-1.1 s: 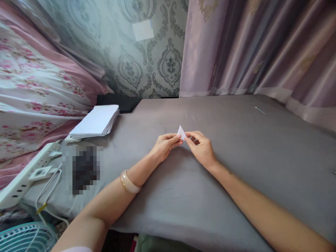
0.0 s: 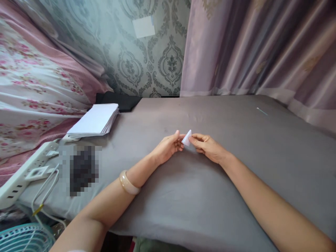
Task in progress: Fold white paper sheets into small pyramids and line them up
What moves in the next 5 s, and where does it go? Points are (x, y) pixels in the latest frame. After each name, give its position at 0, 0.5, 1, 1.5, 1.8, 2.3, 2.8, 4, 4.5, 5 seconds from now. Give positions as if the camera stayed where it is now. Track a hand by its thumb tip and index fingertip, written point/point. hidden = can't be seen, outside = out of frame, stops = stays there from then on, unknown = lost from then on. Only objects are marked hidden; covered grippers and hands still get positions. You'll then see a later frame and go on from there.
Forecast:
small folded white paper pyramid: (187, 138) (187, 146) (185, 145) (185, 138) (185, 140) (187, 145) (183, 137) (182, 145) stops
left hand: (183, 133)/(189, 139) (187, 143)/(184, 147) (187, 144)/(182, 144) (187, 140)/(182, 134) (187, 141)/(184, 137) (189, 140)/(184, 145) (183, 136)/(182, 137) (183, 140)/(183, 142) (178, 147)/(182, 147) (180, 145)/(180, 148)
right hand: (189, 139)/(185, 141) (190, 144)/(188, 149) (186, 143)/(187, 147) (185, 139)/(188, 135) (186, 139)/(185, 139) (185, 137)/(185, 141) (185, 136)/(185, 138) (191, 146)/(184, 141) (187, 149)/(182, 150) (185, 146)/(183, 149)

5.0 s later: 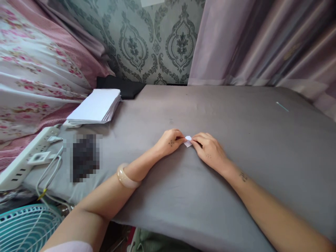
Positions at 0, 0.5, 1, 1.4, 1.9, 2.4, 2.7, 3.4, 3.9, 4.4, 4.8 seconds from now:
left hand: (187, 139)/(186, 142) (186, 138)/(184, 140) (186, 140)/(185, 142) (185, 139)/(185, 142) (185, 138)/(183, 141) (186, 139)/(183, 140) (186, 139)/(183, 141) (184, 132)/(182, 140) (185, 138)/(180, 141) (185, 139)/(182, 141) (188, 141)/(183, 141)
right hand: (192, 141)/(189, 143) (192, 139)/(192, 142) (192, 141)/(193, 145) (192, 139)/(192, 142) (190, 139)/(196, 145) (189, 140)/(197, 144) (189, 142)/(198, 145) (189, 145)/(197, 144) (190, 146)/(197, 144) (193, 141)/(195, 143) (193, 141)/(193, 143)

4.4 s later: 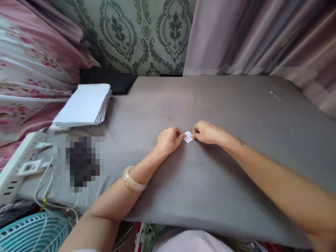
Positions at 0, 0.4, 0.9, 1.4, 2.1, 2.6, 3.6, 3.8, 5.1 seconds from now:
small folded white paper pyramid: (188, 137) (189, 137) (192, 133) (190, 132) (193, 127) (191, 129) (190, 133) stops
left hand: (185, 135)/(182, 137) (188, 137)/(183, 137) (193, 133)/(185, 132) (193, 129)/(189, 132) (195, 131)/(191, 132) (188, 132)/(187, 133) (186, 135)/(187, 139) (186, 134)/(188, 137) (186, 134)/(184, 129)
right hand: (193, 136)/(195, 138) (194, 136)/(193, 138) (192, 135)/(190, 134) (190, 134)/(190, 135) (194, 130)/(195, 126) (199, 131)/(194, 132) (194, 133)/(192, 135) (193, 132)/(193, 135) (190, 132)/(193, 134)

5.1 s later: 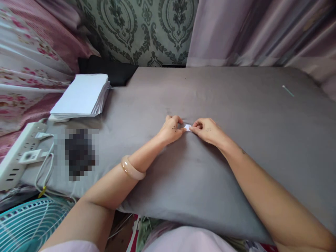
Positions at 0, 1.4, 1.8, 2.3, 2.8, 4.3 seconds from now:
small folded white paper pyramid: (188, 128) (194, 125) (194, 125) (194, 125) (196, 126) (191, 133)
left hand: (185, 129)/(183, 125) (193, 127)/(191, 127) (193, 125)/(189, 127) (194, 127)/(190, 127) (194, 127)/(192, 124) (189, 132)/(191, 132)
right hand: (190, 128)/(193, 130) (195, 126)/(190, 129) (193, 125)/(190, 129) (194, 126)/(192, 128) (192, 129)/(193, 118) (196, 129)/(191, 132)

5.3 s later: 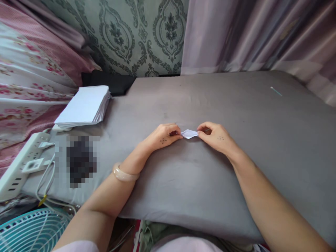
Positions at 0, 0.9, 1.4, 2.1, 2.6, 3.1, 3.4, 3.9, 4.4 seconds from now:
small folded white paper pyramid: (189, 134) (188, 133) (188, 135) (188, 136) (187, 124) (178, 127) (183, 131) (184, 133) (189, 132)
left hand: (182, 137)/(180, 136) (182, 128)/(178, 136) (185, 132)/(180, 131) (183, 133)/(183, 134) (180, 120)/(181, 119) (179, 126)/(182, 121) (183, 126)/(189, 125) (184, 128)/(187, 131) (189, 129)/(189, 131)
right hand: (200, 133)/(197, 133) (199, 134)/(189, 133) (196, 138)/(187, 137) (197, 139)/(188, 137) (191, 132)/(187, 128) (183, 141)/(179, 130) (187, 132)/(186, 130) (187, 132)/(185, 135) (192, 129)/(188, 132)

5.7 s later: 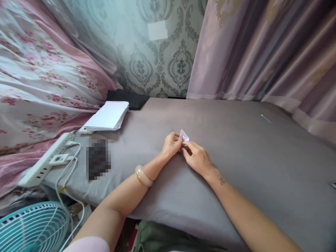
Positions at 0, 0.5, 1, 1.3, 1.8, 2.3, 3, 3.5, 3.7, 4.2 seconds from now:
small folded white paper pyramid: (184, 137) (187, 137) (189, 137) (188, 133) (235, 121) (236, 121) (237, 120) stops
left hand: (184, 137)/(182, 138) (188, 133)/(187, 134) (188, 132)/(188, 133) (185, 128)/(186, 130) (184, 126)/(185, 130) (184, 127)/(185, 131) (185, 127)/(185, 131) (187, 130)/(184, 132) (187, 132)/(185, 135) (129, 122)/(131, 122)
right hand: (185, 148)/(181, 144) (190, 145)/(186, 144) (193, 144)/(190, 144) (193, 139)/(191, 141) (237, 128)/(234, 127) (238, 130)/(238, 123) (240, 125)/(237, 125) (207, 141)/(205, 137) (184, 151)/(181, 148) (181, 151)/(178, 148)

